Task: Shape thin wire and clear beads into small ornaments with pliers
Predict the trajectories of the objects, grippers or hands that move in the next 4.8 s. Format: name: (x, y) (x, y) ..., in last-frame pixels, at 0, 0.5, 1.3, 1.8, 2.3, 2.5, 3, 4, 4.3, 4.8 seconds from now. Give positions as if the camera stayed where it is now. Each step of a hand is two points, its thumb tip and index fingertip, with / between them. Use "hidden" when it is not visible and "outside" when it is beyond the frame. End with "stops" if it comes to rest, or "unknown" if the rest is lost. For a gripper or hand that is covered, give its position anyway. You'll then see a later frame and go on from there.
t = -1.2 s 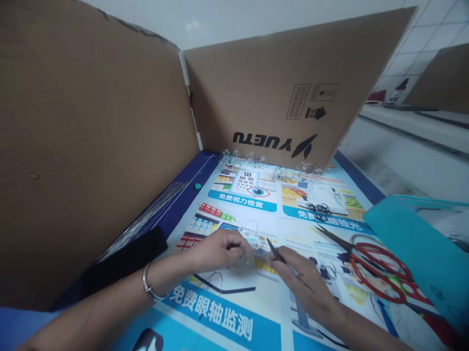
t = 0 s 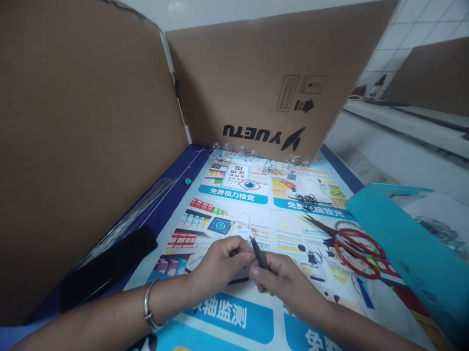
black needle-nose pliers: (261, 259) (264, 254) (264, 257) (264, 258) (264, 259) (264, 259) (263, 260) (265, 271) (267, 252) (253, 265)
wire and clear bead ornament: (245, 246) (241, 236) (240, 238) (241, 238) (242, 238) (242, 238) (241, 237) (242, 239) stops
left hand: (256, 254)/(249, 262) (241, 229)/(236, 239) (239, 232)/(235, 243) (240, 233)/(236, 243) (239, 234)/(236, 243) (239, 235)/(236, 244) (240, 230)/(235, 241) (245, 241)/(240, 249) (242, 237)/(235, 244) (247, 238)/(239, 245)
right hand: (250, 266)/(258, 281) (270, 252)/(263, 244) (275, 254)/(261, 246) (273, 255)/(262, 246) (273, 255)/(262, 245) (273, 255)/(262, 245) (265, 262)/(260, 254) (263, 281)/(284, 284) (267, 257)/(269, 260) (266, 264)/(253, 253)

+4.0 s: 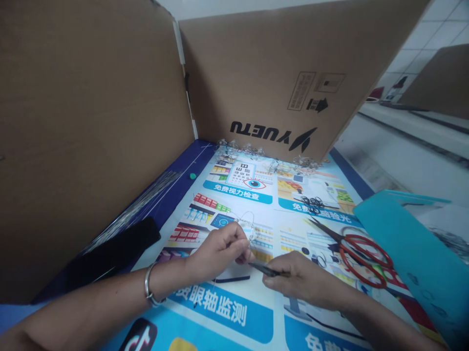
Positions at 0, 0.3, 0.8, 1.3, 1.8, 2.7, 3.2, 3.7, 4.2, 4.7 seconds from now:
black needle-nose pliers: (268, 271) (271, 253) (257, 264) (256, 265) (256, 267) (259, 268) (264, 277) (264, 285) (275, 266) (268, 263)
left hand: (250, 240)/(245, 247) (247, 235)/(240, 242) (252, 236)/(243, 244) (252, 238)/(244, 246) (250, 240)/(244, 248) (250, 240)/(244, 249) (247, 257)/(250, 263) (246, 271)/(251, 275) (245, 247)/(245, 252) (244, 251)/(249, 256)
right hand: (266, 281)/(288, 286) (271, 258)/(273, 260) (271, 265)/(258, 253) (269, 267)/(256, 254) (268, 267)/(256, 255) (273, 267)/(259, 258) (263, 284)/(265, 288) (264, 298)/(284, 305) (273, 274)/(281, 281) (270, 269)/(265, 268)

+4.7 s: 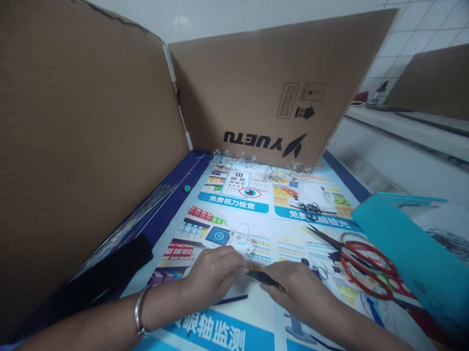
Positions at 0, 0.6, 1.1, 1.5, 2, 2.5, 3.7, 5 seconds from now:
black needle-nose pliers: (266, 279) (274, 250) (274, 248) (272, 252) (270, 253) (269, 254) (269, 247) (269, 250)
wire and clear bead ornament: (240, 251) (237, 248) (236, 253) (238, 260) stops
left hand: (239, 267)/(245, 273) (237, 234)/(239, 219) (240, 228)/(233, 237) (238, 241)/(237, 243) (240, 251)/(243, 247) (238, 250)/(240, 249) stops
right hand: (268, 285)/(262, 285) (270, 251)/(276, 261) (274, 249)/(274, 248) (272, 253)/(270, 249) (272, 254)/(270, 250) (274, 255)/(270, 249) (275, 249)/(269, 240) (281, 251)/(271, 243)

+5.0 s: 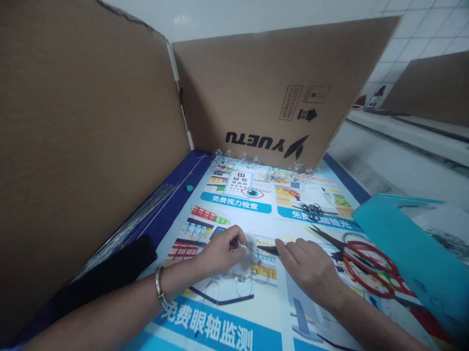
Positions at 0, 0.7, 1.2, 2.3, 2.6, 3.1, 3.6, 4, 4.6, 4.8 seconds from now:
black needle-nose pliers: (274, 251) (274, 250) (273, 249) (294, 245) (285, 258) (267, 254) stops
left hand: (241, 251)/(244, 247) (241, 249)/(243, 241) (252, 244)/(252, 246) (248, 242)/(248, 245) (249, 241)/(249, 244) (249, 243)/(250, 246) (250, 244)/(250, 248) (248, 245)/(250, 249) stops
right hand: (286, 251)/(277, 243) (281, 251)/(276, 246) (279, 250)/(275, 248) (292, 245)/(279, 248) (279, 264)/(274, 263) (266, 257)/(269, 249) (264, 257)/(270, 253) (264, 257)/(271, 253) (265, 259)/(271, 258) (265, 259)/(273, 261)

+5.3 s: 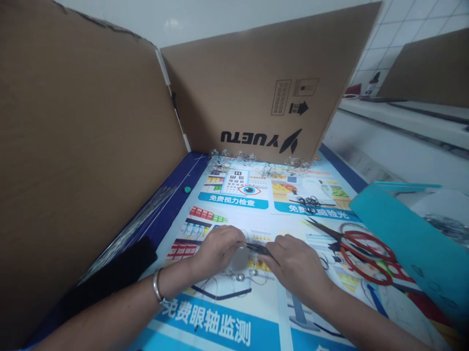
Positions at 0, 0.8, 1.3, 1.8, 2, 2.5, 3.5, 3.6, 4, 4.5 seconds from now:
black needle-nose pliers: (263, 250) (263, 253) (263, 253) (263, 253) (263, 252) (262, 254) (260, 253) (260, 254) (266, 251) (270, 278)
left hand: (241, 241)/(244, 247) (243, 243)/(244, 249) (243, 244)/(243, 252) (240, 249)/(245, 255) (239, 244)/(244, 249) (242, 246)/(245, 250) (241, 248)/(247, 254) (241, 248)/(247, 254) (238, 247)/(241, 253) (241, 251)/(247, 256)
right hand: (261, 253)/(271, 257) (264, 256)/(272, 259) (263, 257)/(272, 259) (264, 256)/(274, 261) (265, 256)/(273, 258) (262, 258)/(271, 258) (263, 259)/(269, 260) (263, 260)/(270, 262) (270, 256)/(276, 258) (273, 285)/(280, 284)

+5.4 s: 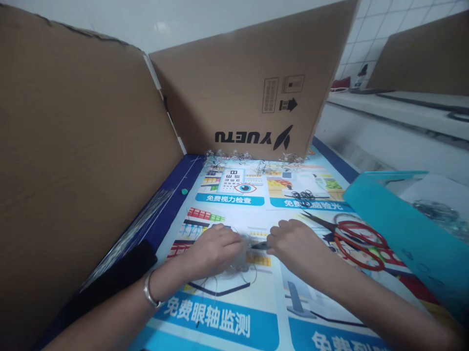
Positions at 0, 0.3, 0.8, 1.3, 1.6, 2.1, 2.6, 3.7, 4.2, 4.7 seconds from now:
black needle-nose pliers: (265, 246) (262, 240) (261, 236) (263, 241) (268, 242) (266, 259) (260, 273) (250, 254) (246, 250) (259, 238)
wire and clear bead ornament: (240, 257) (240, 254) (238, 254) (238, 254) (234, 253) (232, 260) (227, 263) (222, 253) (223, 248) (228, 244)
left hand: (234, 248)/(240, 252) (237, 243)/(243, 245) (236, 237)/(241, 241) (235, 242)/(237, 247) (236, 239)/(238, 244) (238, 244)/(239, 248) (233, 233)/(235, 240) (224, 222)/(225, 228) stops
right hand: (276, 244)/(279, 250) (278, 236)/(277, 244) (277, 234)/(276, 242) (279, 237)/(278, 244) (272, 246)/(278, 245) (269, 263)/(275, 265) (257, 278)/(276, 288) (245, 257)/(261, 273) (243, 256)/(264, 266) (256, 245)/(272, 253)

